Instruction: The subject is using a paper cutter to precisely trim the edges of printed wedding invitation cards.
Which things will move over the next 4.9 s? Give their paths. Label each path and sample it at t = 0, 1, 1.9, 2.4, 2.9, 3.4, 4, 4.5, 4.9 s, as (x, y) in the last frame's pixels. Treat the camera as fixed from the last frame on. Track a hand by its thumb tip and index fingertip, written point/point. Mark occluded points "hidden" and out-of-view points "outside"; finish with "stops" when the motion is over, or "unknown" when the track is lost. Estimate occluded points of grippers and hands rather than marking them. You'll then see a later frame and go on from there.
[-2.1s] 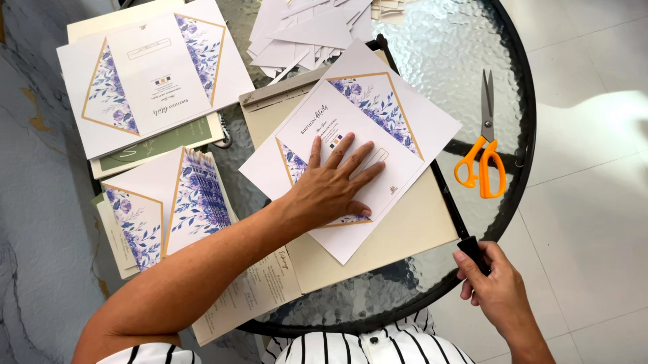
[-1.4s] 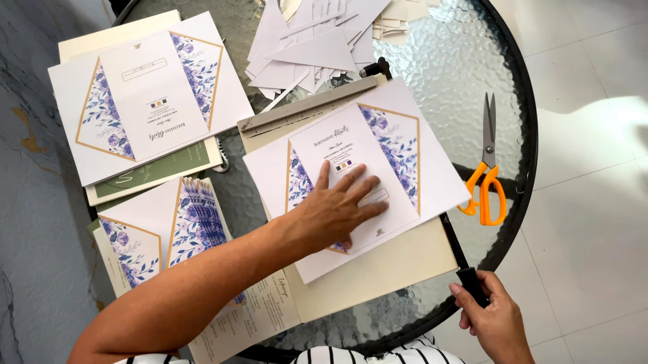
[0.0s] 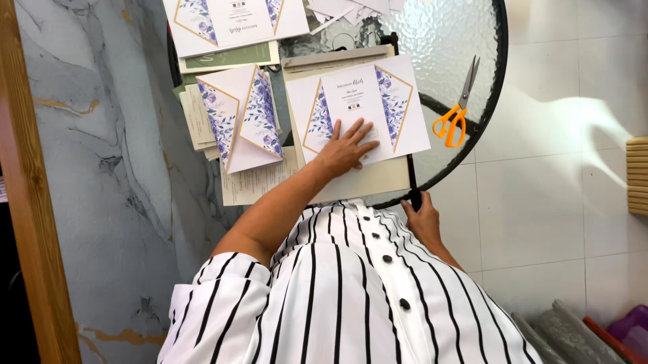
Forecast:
floral invitation sheet: (357, 113) (350, 111) (345, 114) (345, 114) (345, 114) (345, 114) (345, 113) (340, 110) (340, 120)
paper cutter's black blade arm: (407, 136) (400, 130) (398, 126) (397, 125) (398, 127) (396, 125) (394, 126) (399, 131) (425, 116)
left hand: (358, 167)/(377, 143) (353, 163)/(369, 142) (298, 131)/(283, 97) (278, 119)/(252, 90) (272, 122)/(255, 97) (273, 120)/(252, 88) (356, 168)/(362, 136) (349, 162)/(349, 134) (348, 170)/(349, 145)
right hand: (403, 201)/(413, 198) (397, 197)/(413, 192) (397, 197)/(404, 195) (393, 196)/(403, 197) (392, 197)/(403, 197) (394, 199)/(404, 197) (389, 201)/(402, 199) (402, 195)/(405, 202) (453, 157)/(436, 171)

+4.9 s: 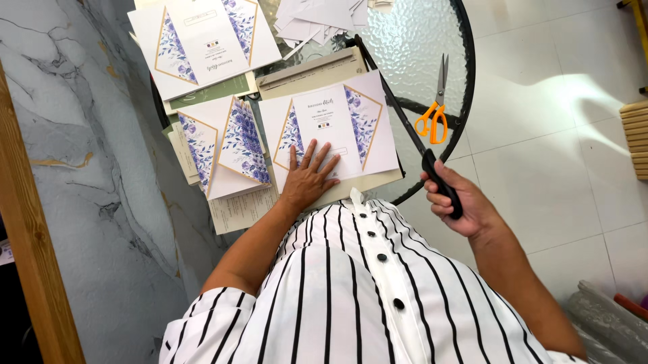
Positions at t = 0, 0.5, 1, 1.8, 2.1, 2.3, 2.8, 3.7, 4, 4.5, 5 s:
floral invitation sheet: (329, 132) (331, 146) (334, 154) (326, 112) (325, 103) stops
paper cutter's black blade arm: (407, 125) (408, 122) (410, 120) (401, 124) (400, 123) (397, 122) (392, 125) stops
left hand: (341, 181)/(339, 156) (344, 191)/(339, 171) (339, 195)/(341, 174) (278, 102)/(288, 70) (339, 143)/(344, 119) (344, 154)/(343, 131) (341, 159)/(339, 130) (336, 156)/(337, 135) stops
right hand: (436, 162)/(422, 177) (438, 156)/(423, 173) (444, 152)/(427, 169) (426, 167)/(416, 179) (422, 170)/(412, 181) (417, 175)/(409, 183) (409, 178)/(402, 189) stops

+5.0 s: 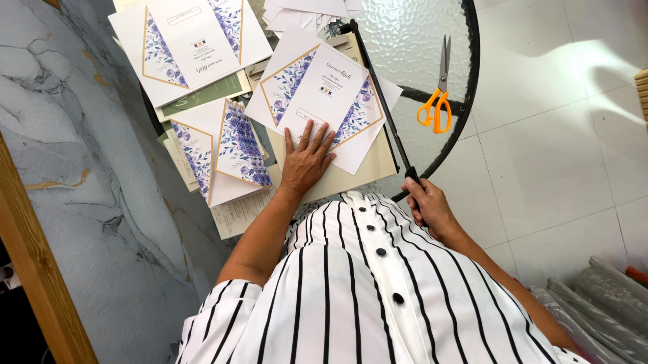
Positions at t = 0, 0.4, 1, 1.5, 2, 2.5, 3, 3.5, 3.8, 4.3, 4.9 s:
floral invitation sheet: (323, 98) (323, 98) (324, 98) (323, 97) (323, 98) (325, 97) (324, 97) (326, 96) (324, 96) (323, 98) (324, 124)
left hand: (336, 153)/(336, 133) (336, 154)/(336, 133) (337, 154)/(337, 133) (337, 154)/(338, 133) (334, 151)/(332, 129) (334, 151)/(334, 131) (333, 151)/(333, 131) (334, 151)/(334, 131) (333, 151)/(333, 131) (334, 151)/(334, 130) (348, 153)/(352, 137)
right hand: (409, 178)/(403, 188) (409, 177)/(403, 187) (412, 177)/(404, 187) (409, 178)/(403, 188) (411, 177)/(403, 189) (414, 177)/(403, 191) (411, 178)/(404, 195) (409, 179)/(403, 196) (402, 181)/(400, 195) (409, 178)/(403, 193) (429, 169)/(415, 187)

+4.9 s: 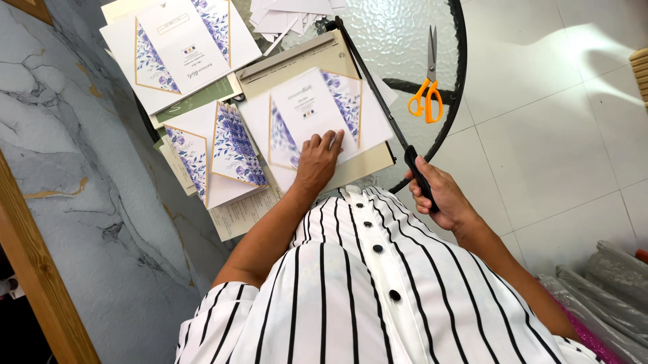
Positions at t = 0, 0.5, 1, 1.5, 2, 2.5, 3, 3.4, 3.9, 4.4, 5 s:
left hand: (340, 149)/(343, 132) (338, 152)/(332, 125) (347, 145)/(340, 118) (347, 142)/(341, 116) (347, 142)/(340, 115) (348, 142)/(341, 115) (345, 146)/(333, 114) (333, 158)/(318, 124) (333, 157)/(319, 125) unknown
right hand: (419, 156)/(407, 175) (418, 159)/(406, 176) (415, 161)/(404, 178) (415, 163)/(404, 178) (415, 160)/(404, 176) (416, 161)/(404, 177) (414, 163)/(403, 179) (413, 163)/(402, 179) (413, 163)/(402, 181) (409, 166)/(401, 183) (406, 168)/(398, 185)

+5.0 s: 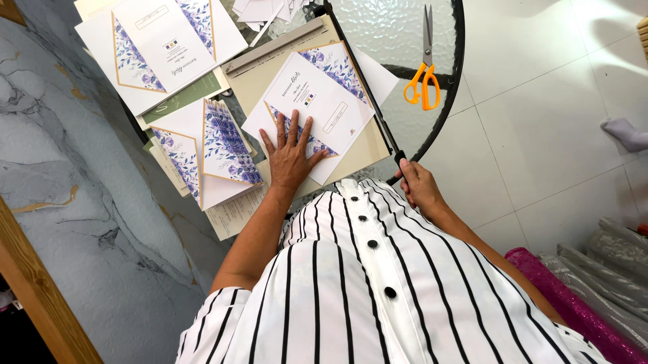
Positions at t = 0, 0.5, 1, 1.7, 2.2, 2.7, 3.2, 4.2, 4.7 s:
left hand: (328, 151)/(312, 118) (328, 151)/(311, 119) (329, 151)/(312, 118) (328, 152)/(312, 119) (317, 150)/(316, 130) (324, 157)/(319, 136) (326, 146)/(318, 119) (326, 147)/(314, 116) (325, 147)/(314, 115)
right hand: (404, 159)/(396, 177) (402, 160)/(396, 177) (398, 160)/(394, 176) (414, 156)/(398, 172) (418, 149)/(403, 167) (414, 151)/(399, 167) (414, 153)/(399, 168) (408, 162)/(395, 173) (406, 162)/(394, 173)

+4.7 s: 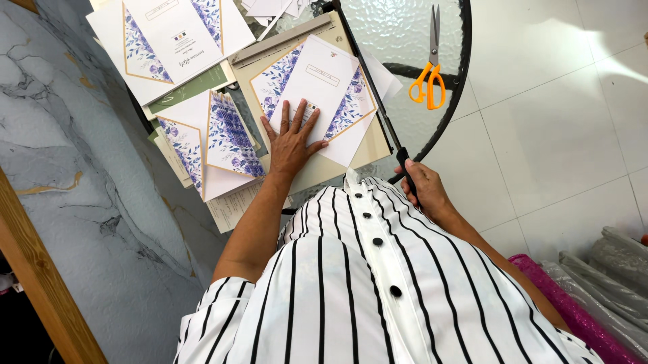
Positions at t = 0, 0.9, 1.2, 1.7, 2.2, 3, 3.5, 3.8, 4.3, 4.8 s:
left hand: (328, 143)/(318, 111) (328, 142)/(319, 111) (328, 143)/(319, 111) (328, 142)/(319, 111) (329, 146)/(315, 113) (328, 146)/(314, 114) (328, 146)/(315, 113) (328, 146)/(315, 114) (323, 145)/(312, 115) (347, 127)/(327, 95)

